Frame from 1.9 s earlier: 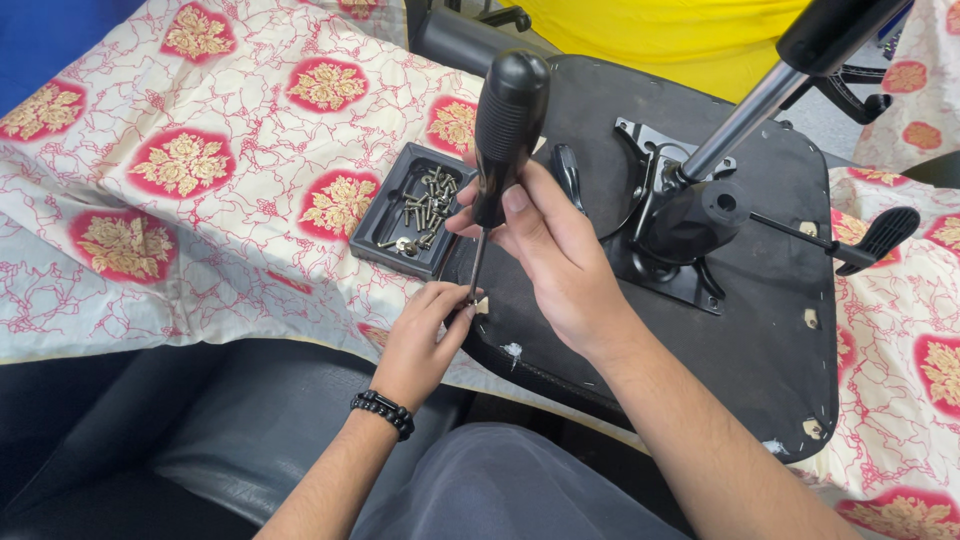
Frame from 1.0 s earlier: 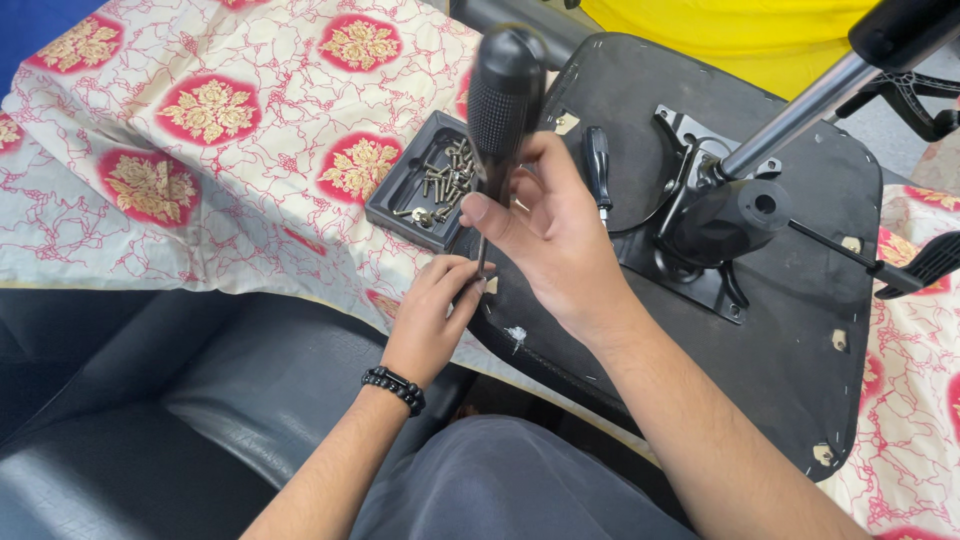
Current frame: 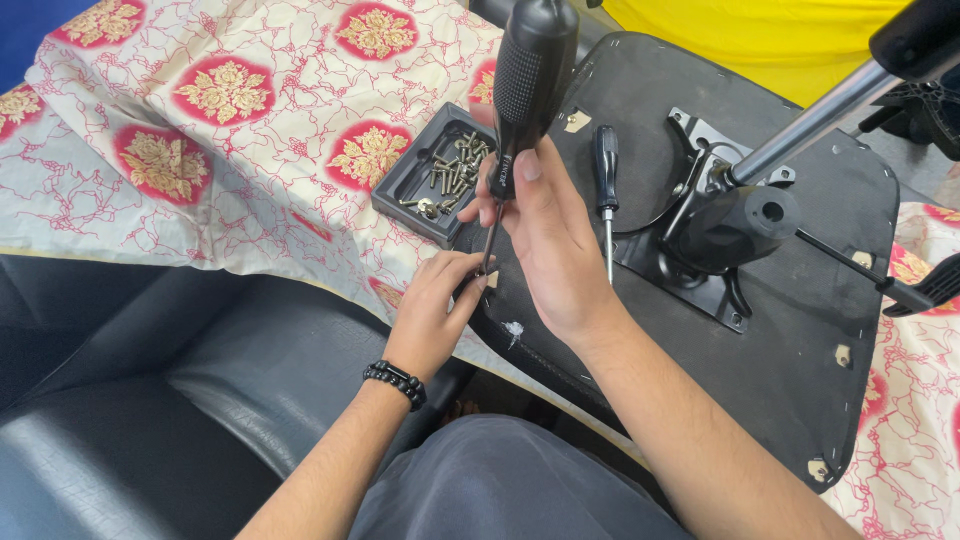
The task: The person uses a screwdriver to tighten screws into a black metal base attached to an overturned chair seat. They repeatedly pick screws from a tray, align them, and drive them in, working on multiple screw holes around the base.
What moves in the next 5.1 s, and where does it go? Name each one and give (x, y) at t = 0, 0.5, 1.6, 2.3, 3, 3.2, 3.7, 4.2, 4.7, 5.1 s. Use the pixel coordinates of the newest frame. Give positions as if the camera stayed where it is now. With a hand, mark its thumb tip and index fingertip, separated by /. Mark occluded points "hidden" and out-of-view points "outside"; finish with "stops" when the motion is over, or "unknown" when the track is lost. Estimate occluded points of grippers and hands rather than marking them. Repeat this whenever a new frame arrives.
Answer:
large black-handled screwdriver: (519, 120) (521, 130) (531, 136) (545, 138) (531, 142) (524, 143) (510, 143) (506, 142) (514, 150) (512, 169)
small metal screw: (482, 274) (476, 281) (482, 278) (483, 283) (483, 287) (485, 291) (485, 292) stops
left hand: (482, 284)/(482, 259) (478, 288)/(472, 266) (482, 290)/(477, 266) (484, 292)/(483, 273) (489, 297)/(486, 270) (491, 304)/(486, 274) (485, 306)/(482, 272) (486, 306)/(489, 281) (483, 311)/(489, 285) (487, 314)/(488, 279)
right hand: (529, 156)/(477, 114) (506, 164)/(471, 114) (491, 195)/(512, 143) (509, 173)/(491, 128) (532, 191)/(499, 141) (516, 197)/(509, 140) (522, 194)/(498, 145) (521, 197)/(483, 163) (525, 201)/(490, 177) (487, 225)/(485, 166)

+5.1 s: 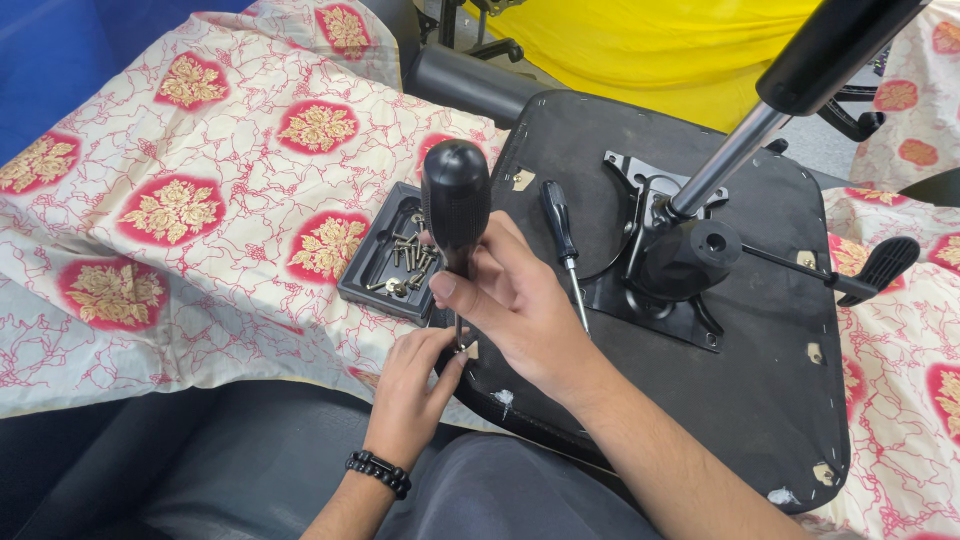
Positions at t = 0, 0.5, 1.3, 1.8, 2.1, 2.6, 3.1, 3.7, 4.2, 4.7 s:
large black-handled screwdriver: (456, 229) (432, 233) (475, 231) (449, 220) (450, 220) (459, 230) (475, 240) (476, 233) (444, 236) (476, 223)
right hand: (441, 286)/(430, 230) (433, 293)/(423, 247) (438, 277)/(449, 227) (442, 275)/(433, 240) (435, 276)/(419, 236) (438, 275)/(439, 245) (438, 280)/(446, 239) (446, 278)/(457, 245) (434, 290)/(451, 242) (491, 258)/(449, 224)

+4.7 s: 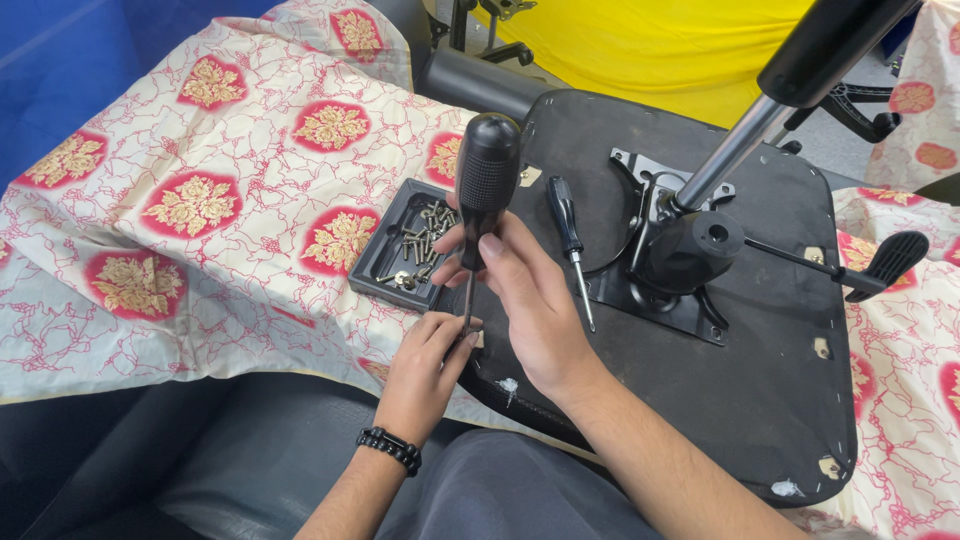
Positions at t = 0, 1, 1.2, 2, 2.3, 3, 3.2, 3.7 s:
large black-handled screwdriver: (482, 206) (467, 220) (470, 208) (476, 216) (473, 217) (478, 225) (477, 218) (469, 216)
right hand: (495, 239)/(455, 208) (445, 272)/(452, 236) (480, 250)/(449, 227) (462, 269)/(454, 242) (492, 254)/(452, 233) (459, 264)/(473, 231) (460, 263)/(468, 230) (474, 257)/(456, 224)

